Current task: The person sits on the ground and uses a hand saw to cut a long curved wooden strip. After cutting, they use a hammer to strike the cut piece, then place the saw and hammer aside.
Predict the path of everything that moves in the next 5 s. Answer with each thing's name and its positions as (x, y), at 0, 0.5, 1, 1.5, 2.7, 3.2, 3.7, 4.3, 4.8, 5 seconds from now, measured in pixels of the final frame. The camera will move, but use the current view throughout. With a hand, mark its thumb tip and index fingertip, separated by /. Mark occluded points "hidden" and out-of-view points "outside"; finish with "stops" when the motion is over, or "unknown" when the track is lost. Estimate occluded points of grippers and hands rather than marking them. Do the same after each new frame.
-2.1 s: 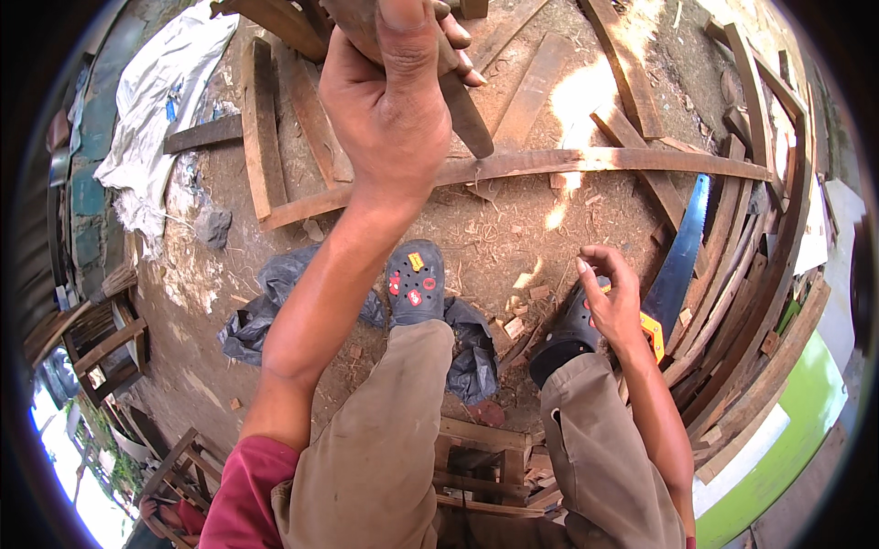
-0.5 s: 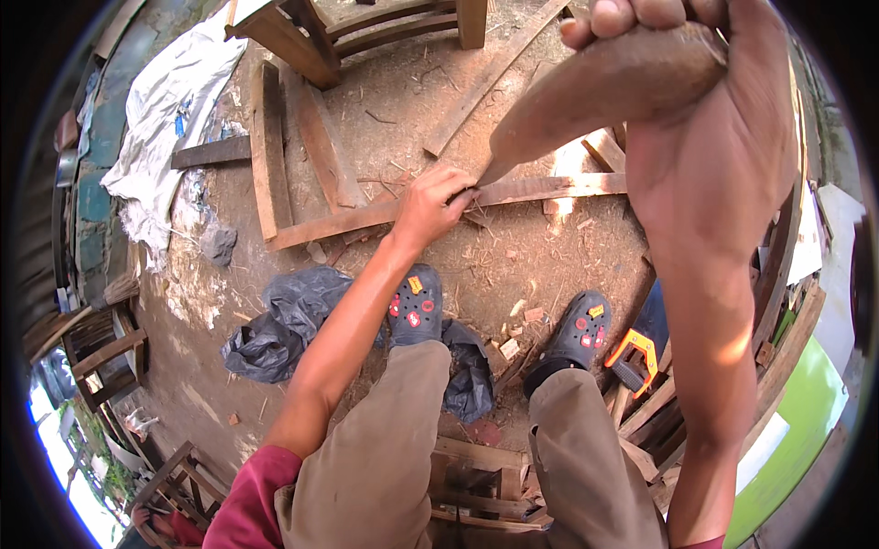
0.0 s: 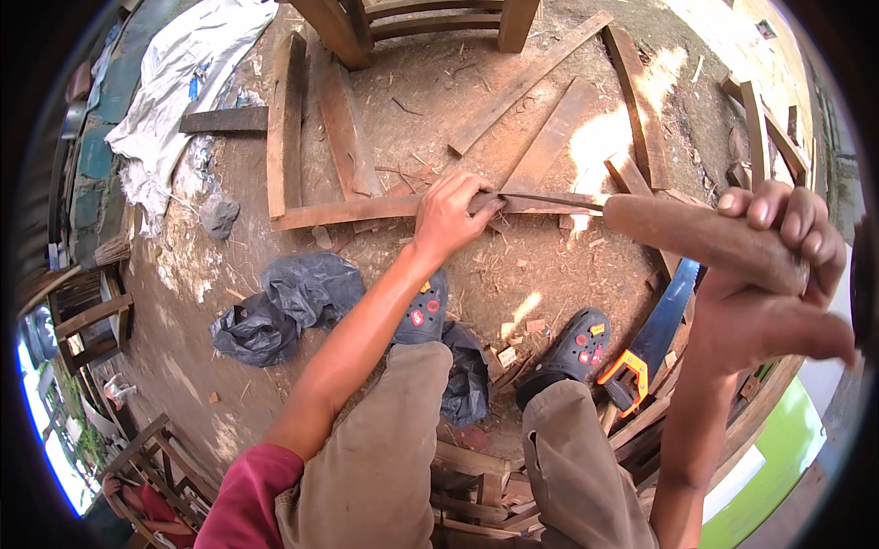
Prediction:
machete with wooden handle: (621, 215) (626, 224) (634, 219) (626, 218) (597, 173) (577, 140) (526, 193) (518, 177) (516, 139) (507, 131)
claw hammer with wooden handle: (610, 414) (610, 414) (610, 414) (610, 414) (610, 414) (605, 423) (600, 430) (668, 475) (724, 510) (733, 515)
left hand: (496, 206)/(488, 190) (494, 202)/(493, 195) (497, 211)/(486, 194) (495, 209)/(490, 196) (469, 184)/(477, 142) (588, 136)/(594, 98) (556, 211)/(555, 174) (554, 185)/(563, 152) (564, 140)/(556, 116) (550, 136)/(537, 108)

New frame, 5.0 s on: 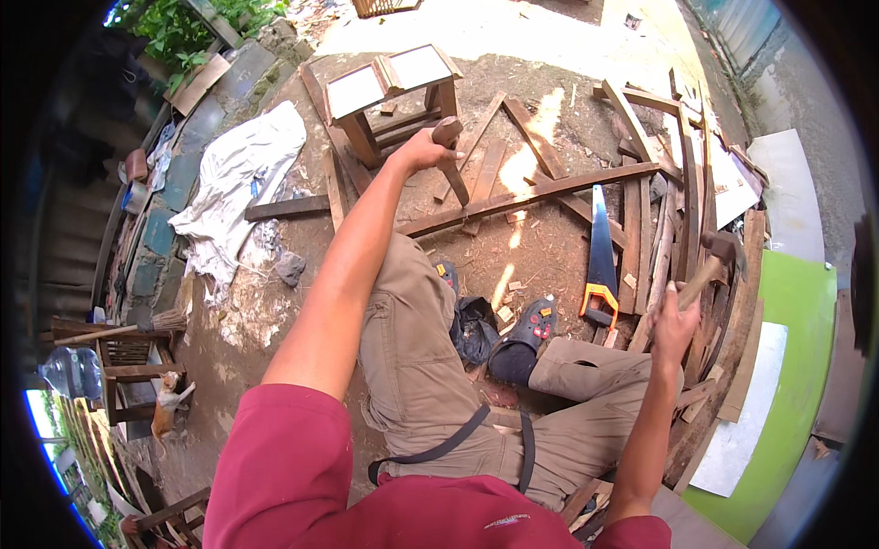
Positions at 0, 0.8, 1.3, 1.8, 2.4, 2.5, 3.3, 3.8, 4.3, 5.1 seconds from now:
machete with wooden handle: (448, 161) (446, 165) (461, 164) (457, 167) (454, 168) (456, 168) (456, 172) stops
claw hammer with wooden handle: (698, 281) (488, 102) (485, 128) (491, 127) (483, 133) (490, 123) (496, 135) (499, 143) (494, 111) (487, 132)
left hand: (462, 156)/(455, 149) (459, 162)/(449, 156) (475, 166)/(473, 153) (472, 164)/(468, 155) (471, 162)/(468, 155) (470, 163)/(467, 155) (474, 156)/(467, 150) (475, 156)/(473, 151) (473, 162)/(469, 157) (475, 171)/(473, 161)
right hand: (671, 283)/(672, 285) (475, 127)/(491, 150) (476, 153)/(492, 168) (482, 150)/(498, 174) (478, 154)/(496, 181) (478, 149)/(494, 174) (482, 122)/(499, 148) (484, 143)/(502, 165) (481, 132)/(500, 170) (484, 152)/(502, 185)

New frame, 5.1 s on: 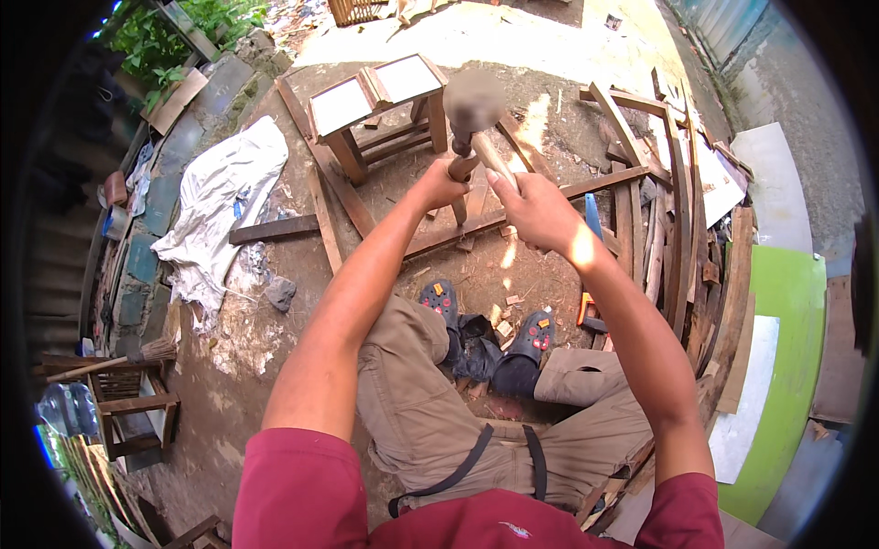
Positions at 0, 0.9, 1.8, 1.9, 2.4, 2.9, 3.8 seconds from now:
claw hammer with wooden handle: (490, 155) (558, 321) (516, 165) (519, 162) (511, 132) (516, 138) (509, 149)
left hand: (470, 190)/(467, 179) (488, 185)/(478, 181) (483, 184)/(478, 175) (485, 182)/(481, 172) (478, 179)/(474, 163) stops
right hand: (492, 179)/(508, 210) (543, 338)/(548, 357) (513, 188)/(521, 204) (521, 186)/(529, 204) (505, 161)/(523, 179) (507, 163)/(519, 182) (502, 172)/(514, 193)

